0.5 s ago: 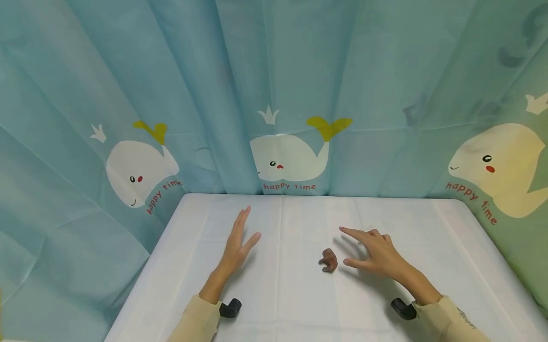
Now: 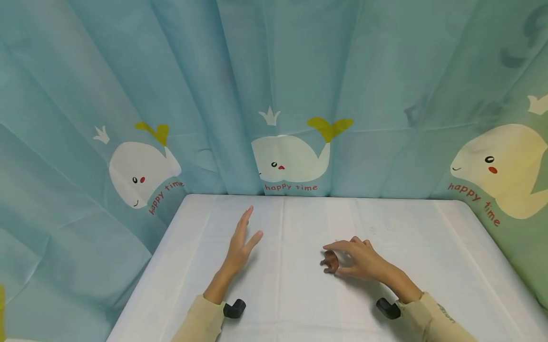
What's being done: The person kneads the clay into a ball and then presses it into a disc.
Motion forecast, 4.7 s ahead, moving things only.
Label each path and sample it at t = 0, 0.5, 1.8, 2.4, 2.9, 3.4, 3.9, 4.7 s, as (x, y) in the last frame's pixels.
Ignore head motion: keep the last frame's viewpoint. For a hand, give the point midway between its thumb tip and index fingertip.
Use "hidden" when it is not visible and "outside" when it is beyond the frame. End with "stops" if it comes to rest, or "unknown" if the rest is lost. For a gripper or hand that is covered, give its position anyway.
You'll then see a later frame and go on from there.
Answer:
brown clay lump: (330, 262) (331, 256) (303, 247) (314, 251) (313, 251) (314, 250) (309, 243) (314, 247)
left hand: (256, 220) (262, 219) (297, 209) (302, 212) (304, 215) (309, 218) (298, 210) (304, 211)
right hand: (331, 262) (330, 258) (305, 233) (316, 214) (321, 213) (323, 208) (316, 208) (325, 205)

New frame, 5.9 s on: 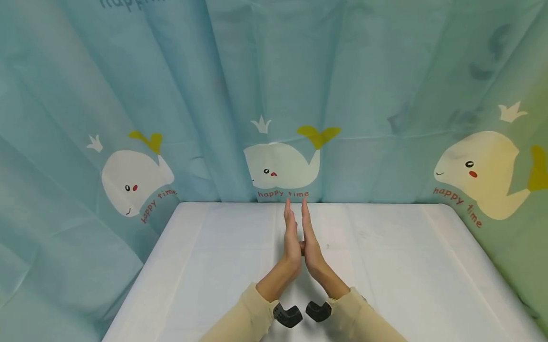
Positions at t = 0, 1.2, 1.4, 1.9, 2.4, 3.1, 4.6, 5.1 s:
right hand: (305, 208) (304, 206) (303, 204) (303, 197) (300, 205) (307, 201) (314, 192) (310, 198)

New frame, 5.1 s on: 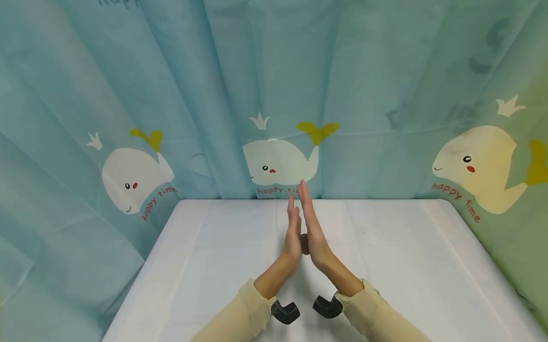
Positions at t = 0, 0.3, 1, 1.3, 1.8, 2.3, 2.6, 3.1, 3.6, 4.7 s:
right hand: (308, 193) (317, 189) (311, 184) (314, 187) (299, 196) (307, 191) (302, 200) (307, 203) (299, 207) (317, 187)

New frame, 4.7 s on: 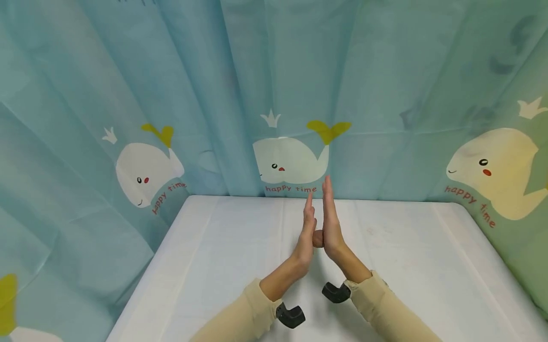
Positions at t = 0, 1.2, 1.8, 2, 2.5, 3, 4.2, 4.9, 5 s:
brown clay lump: (318, 238) (313, 247) (318, 242) (316, 243) (321, 238) (308, 246) (316, 247) (312, 247) (309, 247)
left hand: (308, 201) (302, 198) (309, 200) (306, 196) (314, 195) (296, 193) (306, 199) (300, 195) (299, 196)
right hand: (327, 187) (316, 201) (329, 189) (323, 197) (334, 185) (313, 205) (322, 201) (317, 207) (314, 209)

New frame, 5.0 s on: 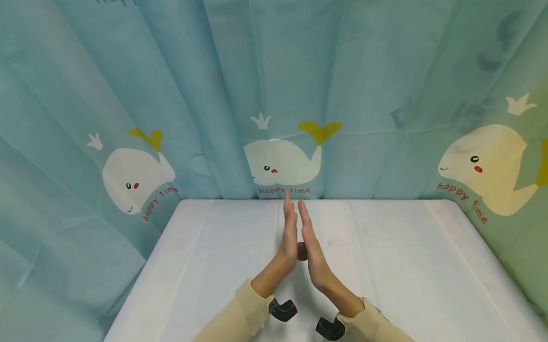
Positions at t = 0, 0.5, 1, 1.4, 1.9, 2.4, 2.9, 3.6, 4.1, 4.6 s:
brown clay lump: (302, 251) (308, 250) (309, 247) (305, 248) (303, 248) (303, 248) (306, 245) (305, 247) (308, 244) (315, 244)
left hand: (292, 199) (295, 200) (299, 206) (294, 203) (292, 199) (292, 200) (294, 202) (293, 201) (295, 200) (302, 206)
right hand: (307, 211) (313, 206) (316, 200) (308, 203) (308, 206) (308, 207) (311, 202) (310, 205) (315, 205) (322, 195)

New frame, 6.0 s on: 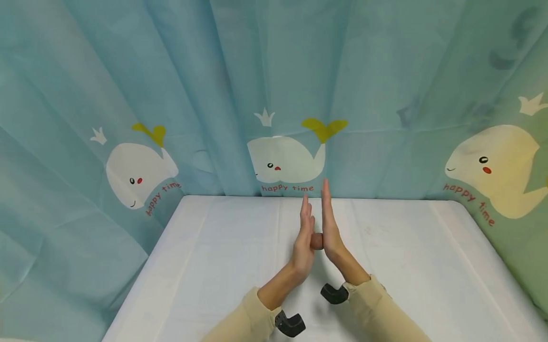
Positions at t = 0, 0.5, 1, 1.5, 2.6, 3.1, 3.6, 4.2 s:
left hand: (305, 203) (303, 203) (301, 200) (297, 190) (305, 198) stops
right hand: (325, 192) (322, 197) (318, 198) (318, 197) (331, 181) (319, 196) (314, 201) (318, 201)

